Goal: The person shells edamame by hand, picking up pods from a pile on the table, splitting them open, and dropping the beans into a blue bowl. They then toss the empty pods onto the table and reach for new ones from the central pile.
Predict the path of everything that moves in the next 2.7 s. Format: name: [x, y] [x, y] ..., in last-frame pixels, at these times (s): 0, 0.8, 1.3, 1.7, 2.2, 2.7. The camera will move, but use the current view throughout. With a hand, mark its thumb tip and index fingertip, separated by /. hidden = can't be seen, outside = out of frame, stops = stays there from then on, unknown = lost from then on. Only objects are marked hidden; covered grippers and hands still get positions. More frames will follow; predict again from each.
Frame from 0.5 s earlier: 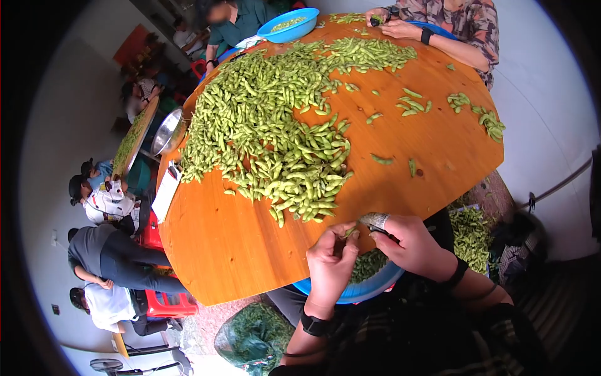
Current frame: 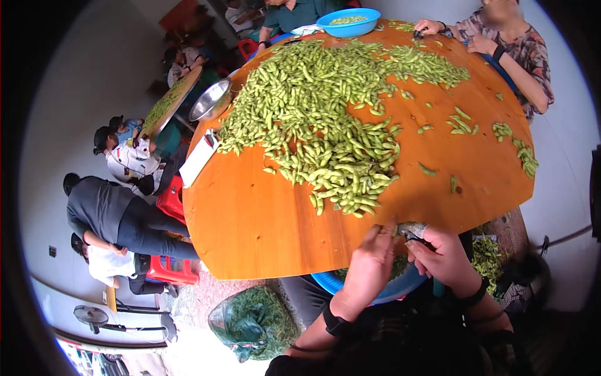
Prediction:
left hand: [396, 239]/[394, 218] [394, 249]/[398, 224] [392, 250]/[396, 227] [390, 248]/[395, 225] [384, 244]/[393, 228] [379, 238]/[388, 224]
right hand: [411, 246]/[407, 248] [409, 251]/[406, 256] [406, 251]/[401, 255] [403, 254]/[401, 256] [403, 250]/[396, 250] [404, 244]/[397, 234]

